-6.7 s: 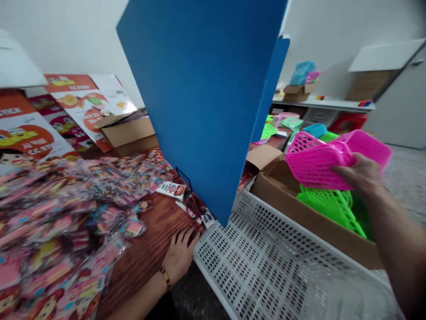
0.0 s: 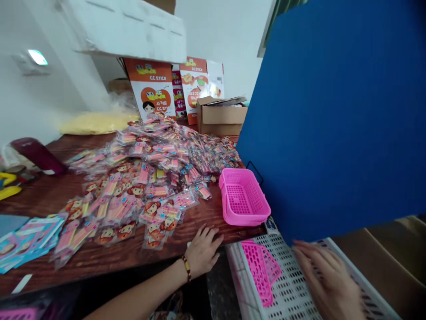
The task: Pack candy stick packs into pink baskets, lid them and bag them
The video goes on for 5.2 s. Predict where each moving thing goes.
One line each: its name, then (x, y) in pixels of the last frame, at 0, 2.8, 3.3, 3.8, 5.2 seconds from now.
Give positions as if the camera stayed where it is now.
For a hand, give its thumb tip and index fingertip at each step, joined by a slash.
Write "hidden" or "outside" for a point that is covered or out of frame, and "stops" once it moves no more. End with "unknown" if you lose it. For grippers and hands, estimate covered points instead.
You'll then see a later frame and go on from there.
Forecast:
stack of pink baskets: (244, 197) outside outside outside outside
left hand: (219, 256)/(224, 238) outside/(280, 273) (235, 290)/(230, 283) (229, 293)/(226, 293) (220, 290)/(219, 289)
right hand: (297, 247)/(291, 243) outside outside (270, 314)/(276, 319) outside

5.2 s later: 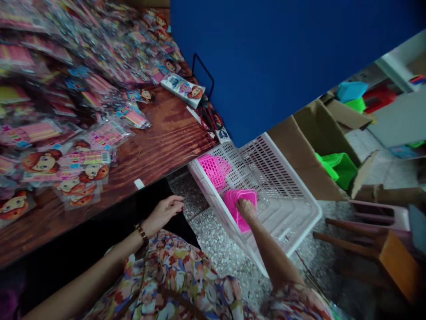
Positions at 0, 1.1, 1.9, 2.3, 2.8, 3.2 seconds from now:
stack of pink baskets: (241, 208) (250, 208) (249, 209) (248, 206) (249, 203) (249, 200)
left hand: (184, 203)/(185, 201) (240, 203)/(244, 200) (241, 206)/(245, 199) (240, 203)/(243, 197) (237, 204)/(246, 194) (237, 197)/(241, 191)
right hand: (239, 201)/(240, 205) (247, 198)/(245, 209) (246, 208)/(240, 213) (244, 205)/(238, 210) stops

